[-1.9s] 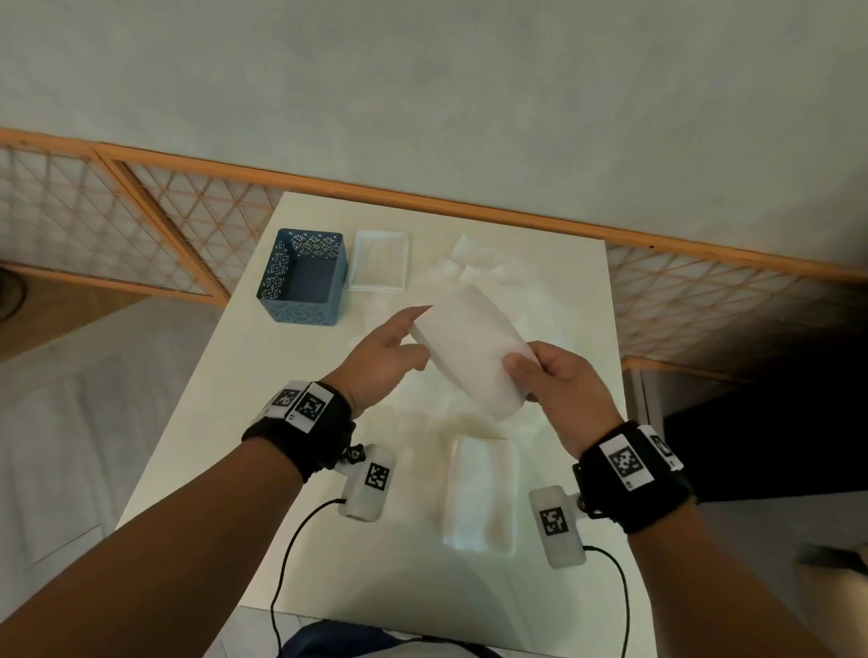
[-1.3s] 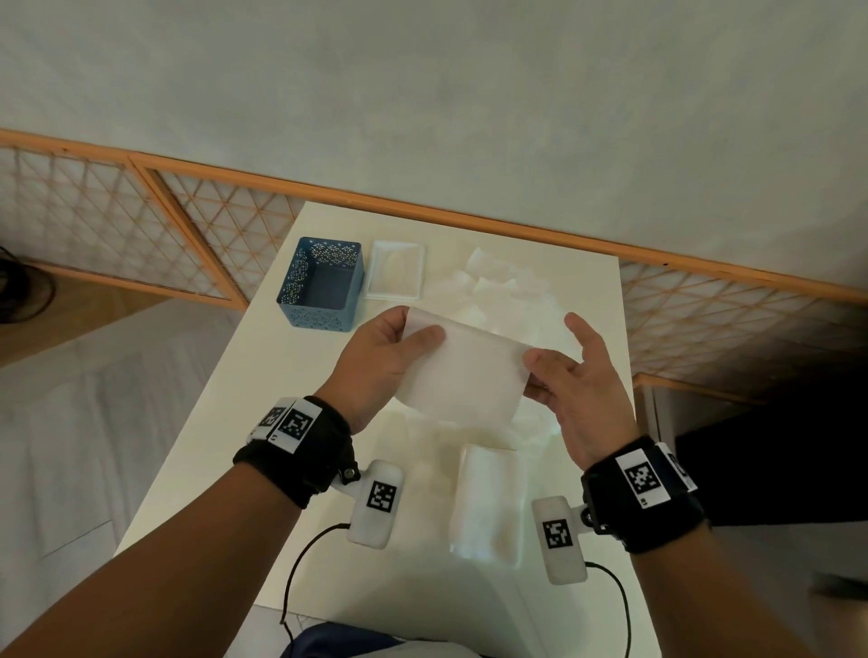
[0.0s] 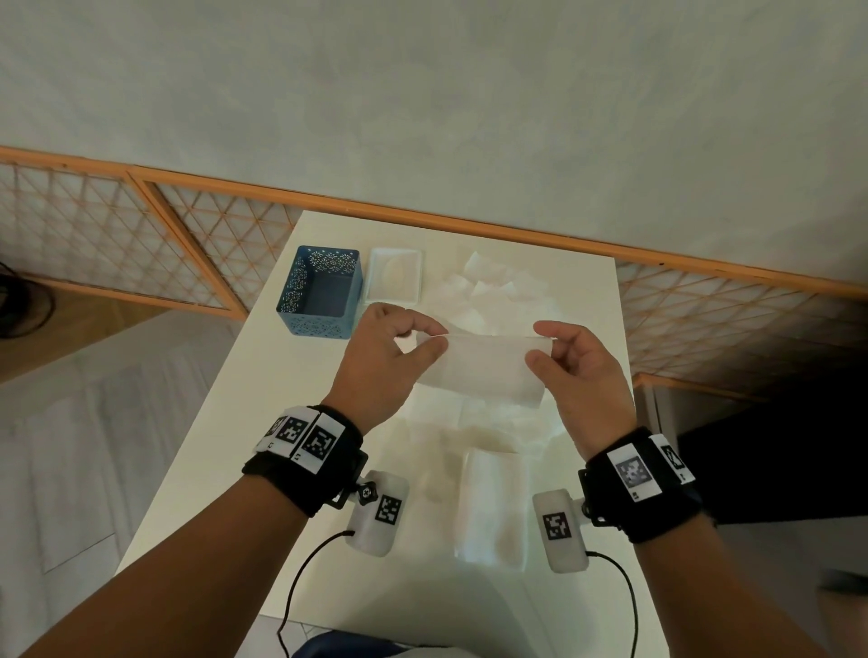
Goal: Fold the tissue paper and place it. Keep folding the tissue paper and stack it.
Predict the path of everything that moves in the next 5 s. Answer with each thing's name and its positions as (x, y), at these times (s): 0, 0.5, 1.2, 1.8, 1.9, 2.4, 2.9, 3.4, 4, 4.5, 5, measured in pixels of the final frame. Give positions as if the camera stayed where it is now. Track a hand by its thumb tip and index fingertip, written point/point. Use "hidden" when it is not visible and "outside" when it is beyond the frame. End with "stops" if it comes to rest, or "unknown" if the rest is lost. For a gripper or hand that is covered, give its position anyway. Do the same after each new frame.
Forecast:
white tissue sheet: (486, 368) (473, 372) (477, 394) (478, 432) (475, 437) (501, 482) (495, 500) (490, 508) stops
white tissue sheet: hidden hidden hidden (426, 390) (426, 390) (426, 390) (426, 390) (426, 390) (426, 385) (447, 342) (471, 368)
left hand: (443, 339)/(443, 333) (470, 360)/(469, 361) (467, 332)/(472, 339) (490, 392)/(469, 427) (483, 423)/(471, 440) (493, 465)/(501, 462) (477, 485)/(452, 479) (407, 389)/(388, 373) (402, 380)/(388, 369) (437, 353)/(432, 362) (431, 373)/(445, 363)
right hand: (530, 352)/(534, 326) (486, 378)/(485, 361) (499, 374)/(497, 383) (493, 444)/(495, 445) (482, 460)/(490, 456) (519, 491)/(516, 497) (513, 512)/(527, 524) (522, 518)/(538, 536) (529, 536)/(540, 546) (511, 396)/(496, 418) (517, 349)/(502, 352)

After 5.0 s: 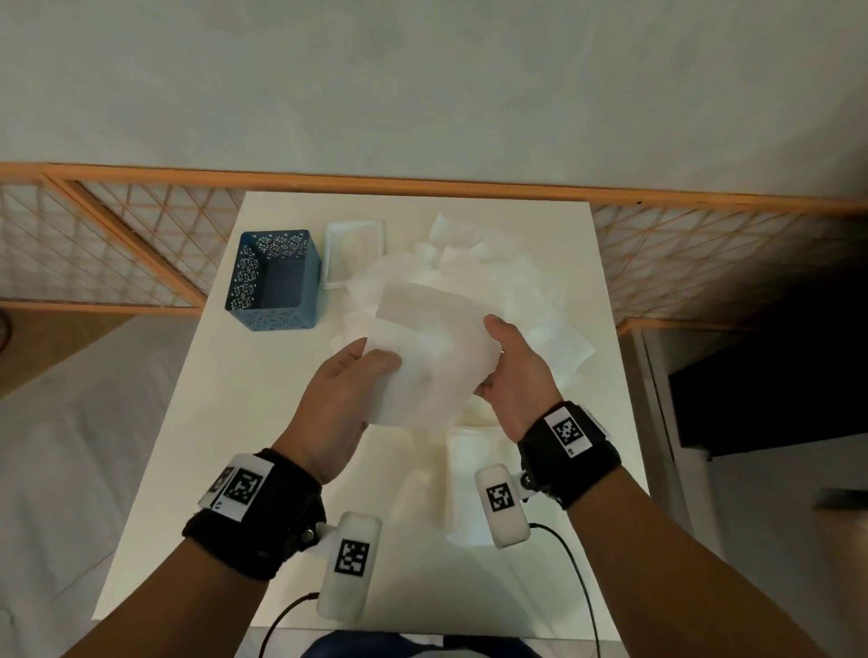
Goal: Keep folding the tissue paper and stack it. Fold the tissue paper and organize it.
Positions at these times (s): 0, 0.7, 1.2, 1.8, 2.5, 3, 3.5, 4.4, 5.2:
white tissue sheet: (427, 355) (461, 353) (480, 357) (417, 369) (369, 410) (404, 409) (462, 429) (483, 461) (482, 482)
white tissue sheet: hidden hidden hidden hidden hidden hidden (402, 343) (403, 319) (382, 362)
left hand: (389, 363)/(405, 349) (418, 333)/(384, 289) (427, 340)/(424, 339) (403, 347)/(388, 349) (376, 356)/(362, 337) (381, 376)/(379, 386) (393, 357)/(357, 335) (375, 322)/(366, 316) (357, 365)/(343, 343)
right hand: (483, 323)/(471, 325) (488, 327)/(483, 301) (498, 337)/(493, 311) (434, 364)/(431, 320) (415, 365)/(408, 379) (438, 389)/(433, 398) (491, 416)/(487, 416) (511, 449)/(510, 451) (500, 476)/(507, 480)

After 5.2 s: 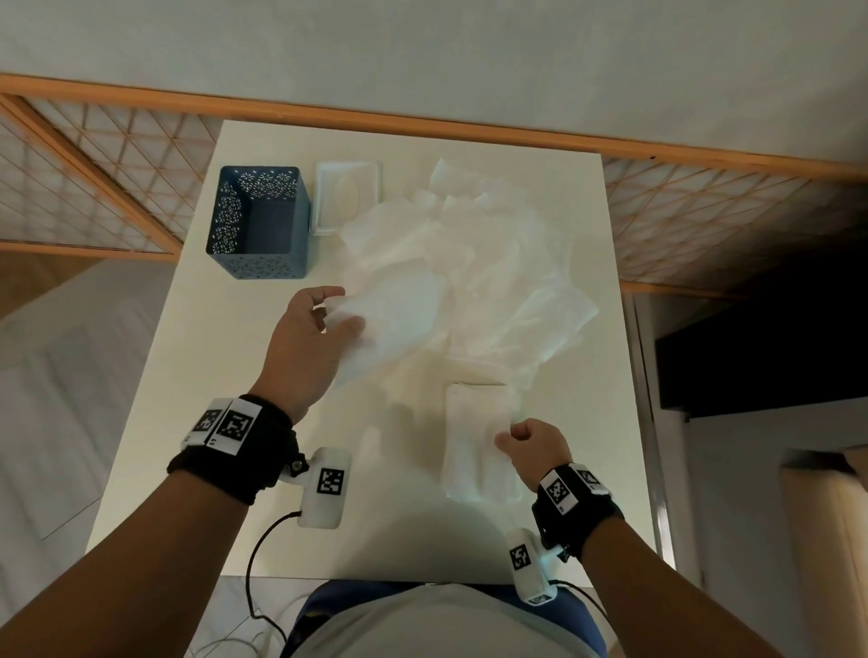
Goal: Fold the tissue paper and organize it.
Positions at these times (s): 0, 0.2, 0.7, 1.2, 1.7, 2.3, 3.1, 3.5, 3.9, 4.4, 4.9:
white tissue sheet: (481, 441) (478, 464) (478, 464) (478, 464) (478, 464) (478, 464) (478, 464) (478, 464) (478, 464) (478, 464) hidden
white tissue sheet: (384, 316) (389, 323) (412, 326) (433, 314) (455, 333) (483, 321) (489, 339) (487, 344) (469, 357) (489, 395) (480, 439)
left hand: (358, 319)/(342, 294) (364, 325)/(352, 298) (388, 320)/(379, 276) (369, 263)/(345, 238) (384, 304)/(345, 247) (415, 292)/(395, 250) (394, 294)/(413, 271) (415, 299)/(425, 302) (430, 311)/(435, 320) (457, 377)/(450, 362) (464, 414)/(454, 409)
right hand: (499, 435)/(506, 439) (500, 430)/(517, 428) (511, 293)/(480, 305) (494, 301)/(489, 300) (500, 309)/(494, 283) (543, 308)/(525, 272) (569, 320)/(560, 322) (564, 316)/(550, 304) (533, 315)/(521, 319) (516, 394)/(521, 398) (509, 438)/(513, 452)

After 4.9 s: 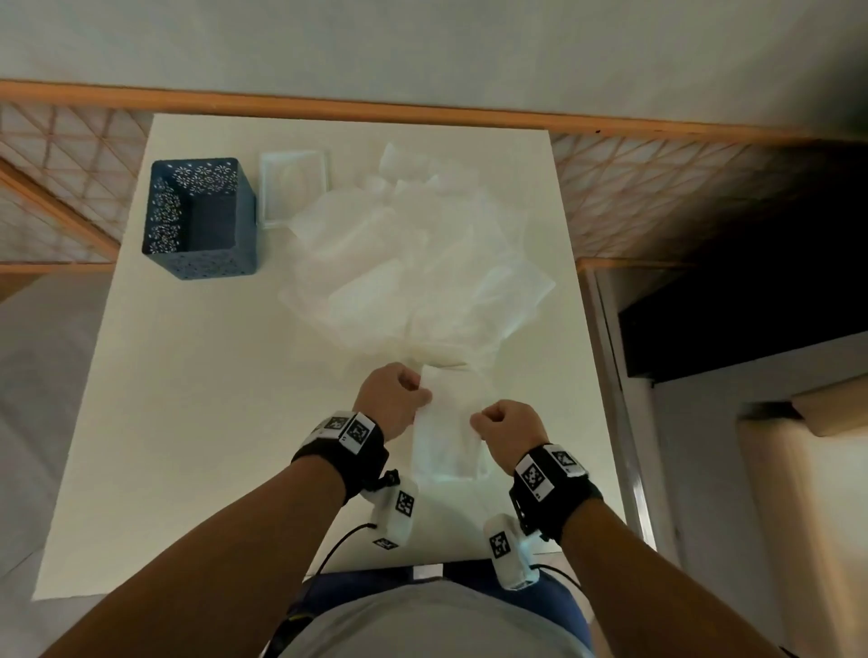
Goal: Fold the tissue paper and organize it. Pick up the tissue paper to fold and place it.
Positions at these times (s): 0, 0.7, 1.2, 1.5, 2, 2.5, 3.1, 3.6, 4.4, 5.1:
white tissue sheet: hidden hidden (376, 302) (376, 303) (392, 273) (392, 282) (398, 326) (411, 329) (437, 384) (445, 420)
left hand: (429, 396)/(418, 393) (416, 390)/(405, 385) (347, 287)/(330, 279) (337, 293)/(342, 294) (360, 288)/(357, 290) (354, 293)/(355, 293) (377, 288)/(372, 312) (368, 292)/(389, 316) (413, 341)/(411, 346) (421, 386)/(407, 378)
right hand: (474, 416)/(479, 429) (468, 409)/(479, 414) (468, 388)/(478, 396) (469, 366)/(465, 362) (418, 275)/(435, 278) (433, 276)/(417, 277) (425, 309)/(421, 324) (442, 292)/(421, 309) (457, 353)/(450, 362) (469, 401)/(475, 410)

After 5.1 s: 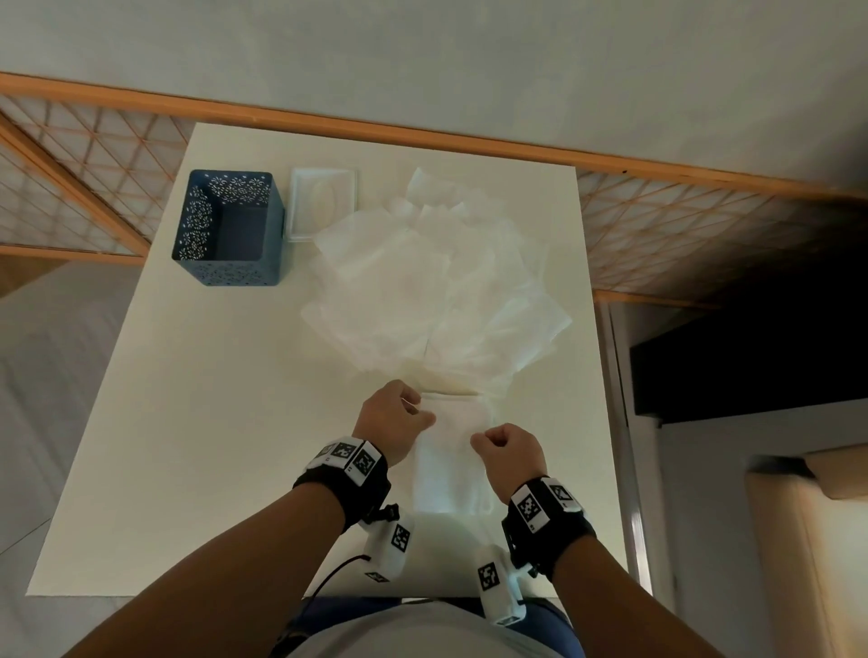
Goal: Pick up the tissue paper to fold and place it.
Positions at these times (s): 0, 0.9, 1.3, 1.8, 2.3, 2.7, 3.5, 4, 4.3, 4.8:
left hand: (430, 413)/(417, 404) (431, 413)/(416, 414) (433, 421)/(420, 424) (405, 388)/(394, 395) (444, 423)/(431, 422) (432, 386)/(409, 386) (441, 467)/(416, 454) (445, 444)/(410, 448) (405, 389)/(389, 399) (397, 330)/(390, 332)
right hand: (477, 433)/(483, 443) (479, 423)/(489, 429) (492, 342)/(497, 358) (471, 306)/(485, 336) (480, 314)/(479, 324) (474, 329)/(481, 337) (461, 439)/(487, 434) (475, 377)/(497, 380) (460, 312)/(471, 327) (443, 305)/(450, 318)

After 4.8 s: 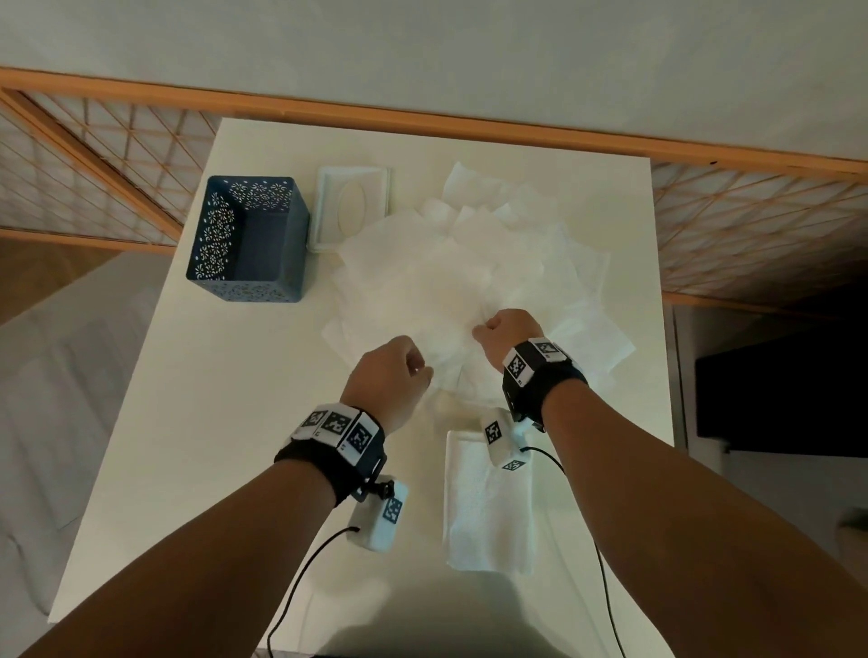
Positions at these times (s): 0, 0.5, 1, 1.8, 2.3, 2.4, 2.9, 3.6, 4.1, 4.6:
white tissue sheet: (437, 315) (441, 315) (452, 319) (461, 371) (450, 428) (453, 432) (498, 506) (474, 476) (499, 509) (486, 509)
left hand: (426, 365)/(418, 366) (442, 341)/(442, 309) (439, 330)/(437, 330) (390, 316)/(369, 332) (342, 307)/(332, 301) (358, 323)/(315, 271) (467, 495)/(482, 450) (433, 435)/(425, 454) (451, 496)/(441, 501) (457, 492)/(447, 494)
right hand: (482, 331)/(489, 348) (476, 323)/(469, 320) (480, 318)/(475, 322) (534, 349)/(517, 315) (519, 451)/(522, 372) (534, 432)/(536, 367) (480, 500)/(504, 342) (527, 431)/(502, 401) (521, 481)/(525, 481) (519, 493)/(529, 512)

